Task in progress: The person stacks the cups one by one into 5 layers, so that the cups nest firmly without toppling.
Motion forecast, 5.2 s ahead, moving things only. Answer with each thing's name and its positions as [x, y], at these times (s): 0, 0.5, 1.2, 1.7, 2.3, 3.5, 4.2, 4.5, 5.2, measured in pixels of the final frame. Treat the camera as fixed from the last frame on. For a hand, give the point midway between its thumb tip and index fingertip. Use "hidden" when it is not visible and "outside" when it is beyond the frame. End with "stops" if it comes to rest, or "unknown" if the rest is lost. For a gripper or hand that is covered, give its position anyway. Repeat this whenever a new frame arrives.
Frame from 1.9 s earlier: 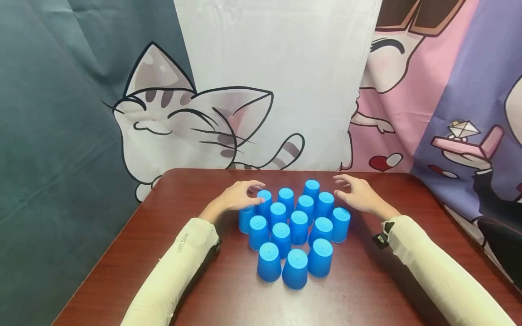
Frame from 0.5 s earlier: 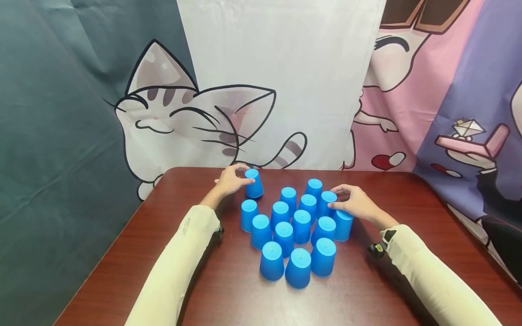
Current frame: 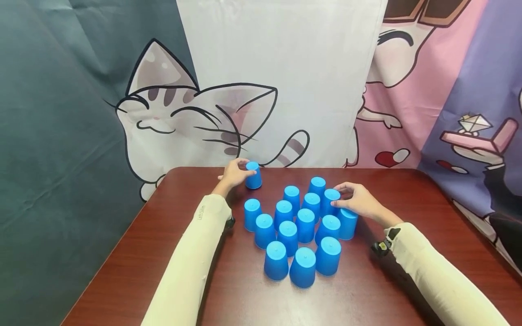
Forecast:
blue plastic cup: [329, 202] [331, 202] [332, 202] [336, 199] [343, 189] [325, 173] [326, 179] [322, 182] [319, 182]
blue plastic cup: [252, 215] [252, 215] [252, 215] [252, 215] [252, 215] [258, 204] [264, 178] [265, 173] [270, 166]
left hand: [250, 166] [247, 167] [242, 170] [252, 185] [254, 204] [258, 198] [262, 169] [263, 165] [267, 158]
right hand: [333, 197] [334, 198] [335, 197] [341, 193] [349, 180] [331, 165] [334, 170] [330, 172] [327, 173]

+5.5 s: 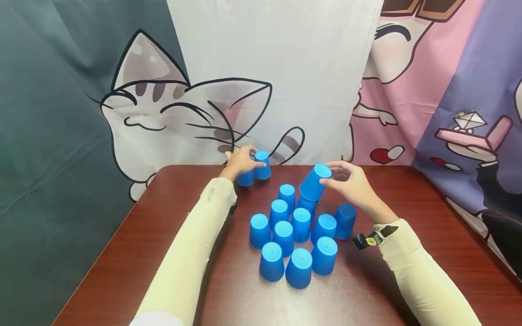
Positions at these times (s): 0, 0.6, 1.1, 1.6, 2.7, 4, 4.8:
blue plastic cup: [316, 182] [315, 182] [317, 183] [317, 183] [317, 185] [307, 175] [295, 166]
left hand: [260, 158] [261, 161] [260, 163] [260, 166] [257, 160] [276, 196] [281, 206]
right hand: [323, 173] [323, 173] [326, 174] [325, 175] [325, 176] [315, 165] [300, 157]

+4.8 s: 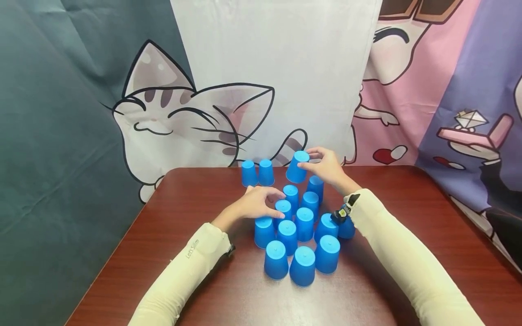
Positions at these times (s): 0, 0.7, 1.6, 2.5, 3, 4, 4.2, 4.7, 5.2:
blue plastic cup: [298, 167] [292, 166] [286, 170] stops
right hand: [302, 158] [295, 158] [287, 162] [286, 166] [286, 165] [287, 165] [289, 165] [296, 170] [309, 173]

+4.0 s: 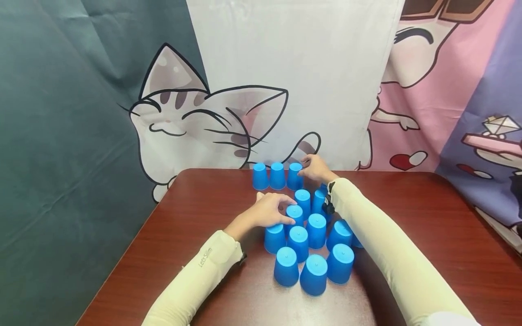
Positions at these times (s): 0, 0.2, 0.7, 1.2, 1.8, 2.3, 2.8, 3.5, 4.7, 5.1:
blue plastic cup: [329, 192] [329, 192] [329, 192] [329, 192] [329, 192] [329, 192] [330, 191] [326, 187] [316, 178] [316, 179]
blue plastic cup: [275, 237] [275, 237] [275, 237] [275, 237] [275, 237] [275, 237] [274, 235] [272, 232] stops
blue plastic cup: [356, 242] [356, 242] [356, 242] [373, 242] [381, 241] stops
left hand: [296, 213] [297, 212] [296, 212] [296, 212] [289, 209] [282, 222] [277, 230] [274, 226] stops
right hand: [299, 168] [302, 169] [308, 174] [322, 177] [335, 184] [336, 185] [332, 185] [328, 181] [318, 169] [318, 169]

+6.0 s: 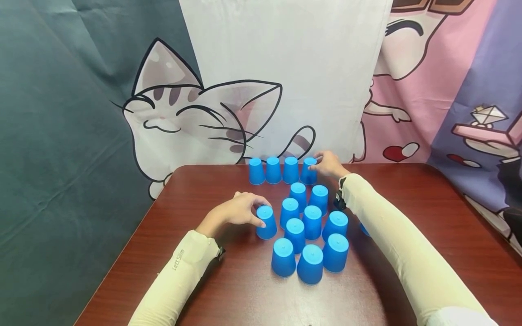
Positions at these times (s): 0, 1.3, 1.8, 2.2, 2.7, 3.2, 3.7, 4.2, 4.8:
blue plastic cup: [266, 222] [267, 218] [269, 214] [269, 209] [270, 205] [271, 202] stops
blue plastic cup: [319, 198] [319, 198] [321, 199] [321, 198] [323, 192] [329, 181] [330, 173] stops
left hand: [268, 217] [269, 213] [270, 207] [269, 202] [270, 197] stops
right hand: [312, 162] [324, 185] [324, 191] [323, 193] [326, 185] [334, 172] [334, 165] stops

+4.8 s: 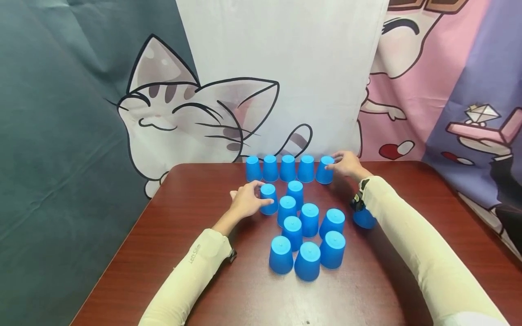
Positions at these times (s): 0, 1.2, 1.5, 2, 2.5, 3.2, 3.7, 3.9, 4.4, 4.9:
blue plastic cup: [268, 199] [269, 198] [268, 199] [266, 196] [263, 189] [261, 176] [261, 167] [263, 162] [262, 154] [261, 151]
left hand: [268, 192] [267, 193] [267, 193] [264, 189] [260, 181] [259, 167] [259, 157] [261, 153] [260, 145] [259, 142]
right hand: [330, 162] [332, 158] [334, 166] [335, 180] [330, 204] [333, 217] [333, 221] stops

